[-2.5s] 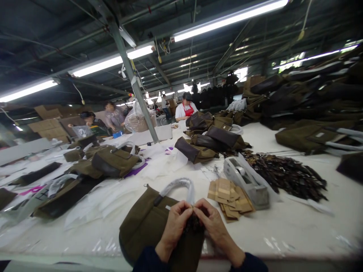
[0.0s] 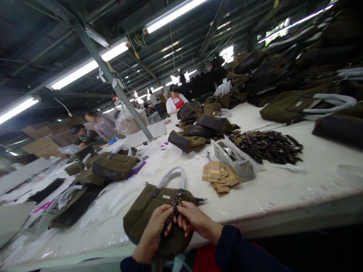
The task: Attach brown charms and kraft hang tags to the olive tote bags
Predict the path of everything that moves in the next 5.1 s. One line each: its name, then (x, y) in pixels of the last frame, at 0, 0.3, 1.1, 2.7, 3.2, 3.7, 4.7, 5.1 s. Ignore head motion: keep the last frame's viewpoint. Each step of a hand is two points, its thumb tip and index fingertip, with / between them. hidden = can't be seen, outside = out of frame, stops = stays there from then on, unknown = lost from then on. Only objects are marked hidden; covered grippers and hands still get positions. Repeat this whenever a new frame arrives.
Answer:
brown patterned charm: (175, 206) (174, 204) (173, 210) hidden hidden hidden (167, 193) (169, 194)
white wrapping sheet: hidden hidden hidden (173, 152) (168, 153) (170, 215) (166, 234) (165, 222)
left hand: (176, 207)/(175, 212) (174, 204)/(174, 207) (174, 203)/(178, 204) unknown
right hand: (175, 206)/(175, 213) (182, 204)/(178, 198) (176, 205)/(173, 206) (176, 158)/(176, 159) (171, 153)/(171, 153) (181, 210)/(177, 206) (182, 240)/(179, 238) (179, 225)/(177, 225)

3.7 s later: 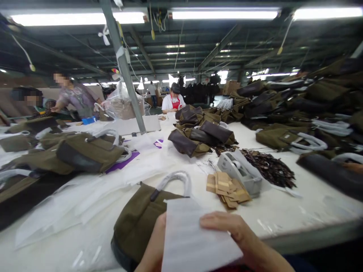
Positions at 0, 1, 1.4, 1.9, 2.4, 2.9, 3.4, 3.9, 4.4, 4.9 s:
olive tote bag with wrapped handles: (149, 223) (149, 223) (149, 223) (149, 223) (150, 221) (152, 218) (155, 217) (162, 219) stops
brown patterned charm: hidden (183, 204) (186, 206) (188, 215) (186, 223) (186, 222) (186, 224) (182, 232) (183, 230) hidden
white wrapping sheet: (193, 238) (184, 264) (175, 244) (194, 253) (176, 258) (174, 260) (176, 261) (175, 264) (172, 268) (162, 251)
right hand: (210, 233)/(200, 225) outside/(201, 270) (191, 248)/(188, 247) (199, 211)/(192, 207) (191, 205)/(191, 202) (181, 208)/(184, 210) (185, 210)/(186, 209) (183, 231)/(179, 229) (195, 242)/(186, 240) (178, 228)/(180, 226)

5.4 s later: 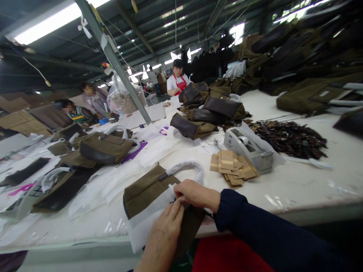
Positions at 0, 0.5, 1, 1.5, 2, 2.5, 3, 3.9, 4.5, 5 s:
white wrapping sheet: (151, 219) (149, 215) (148, 220) (149, 222) (154, 218) (162, 216) (162, 214) stops
left hand: (180, 220)/(187, 206) (177, 216)/(183, 203) (177, 218)/(183, 205) (179, 218)/(185, 211) (177, 205)/(181, 210) (177, 205)/(180, 204) (175, 202)/(177, 200) (178, 205)/(182, 201) (180, 206)/(185, 203) (181, 207)/(185, 206)
right hand: (179, 201)/(179, 200) (176, 199)/(163, 185) (177, 198)/(180, 201) (183, 206)/(184, 208) (188, 204)/(183, 203) (187, 218)/(181, 203) (186, 219)/(180, 203) (186, 213)/(180, 202) (192, 208)/(182, 199) (189, 210)/(182, 200)

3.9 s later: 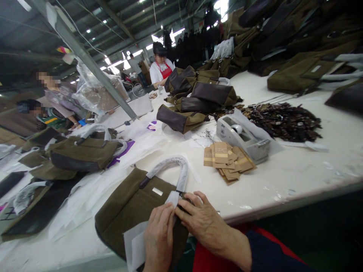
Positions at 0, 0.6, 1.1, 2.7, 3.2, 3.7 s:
white wrapping sheet: (150, 227) (152, 226) (152, 227) hidden hidden (164, 196)
piece of clear tape: hidden hidden hidden hidden (253, 137) (268, 155)
right hand: (181, 220)/(174, 210) (187, 215)/(175, 207) (184, 217)/(176, 207) (259, 139)/(262, 144) (260, 139)/(262, 143) (271, 156)/(277, 162)

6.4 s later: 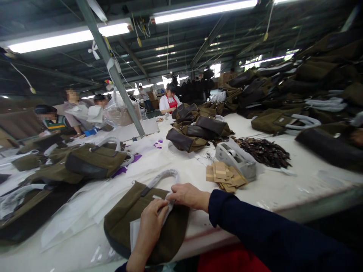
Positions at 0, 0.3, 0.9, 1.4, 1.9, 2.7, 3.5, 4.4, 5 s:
white wrapping sheet: (161, 214) (160, 214) (162, 217) (151, 232) (151, 239) (153, 245) (162, 235) (168, 211) (168, 211)
left hand: (168, 206)/(171, 205) (168, 207)/(172, 207) (154, 218)/(155, 216) (138, 236)/(140, 234) (146, 243)/(144, 242) (145, 269)/(153, 260) (162, 248)/(151, 251) unknown
right hand: (173, 204)/(169, 200) (172, 203)/(168, 202) (174, 210)/(164, 195) (162, 220)/(157, 211) (160, 219)/(159, 215) (162, 219)/(160, 221) (184, 221)/(175, 217) (250, 161)/(251, 163) (259, 169)/(263, 174)

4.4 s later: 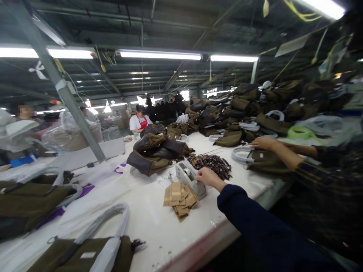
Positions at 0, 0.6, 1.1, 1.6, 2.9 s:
white wrapping sheet: (107, 257) (107, 257) outside outside outside
piece of clear tape: hidden (201, 184) (182, 213) outside outside
right hand: (198, 178)/(199, 180) (202, 185)/(205, 189) (180, 210)/(184, 211) outside outside

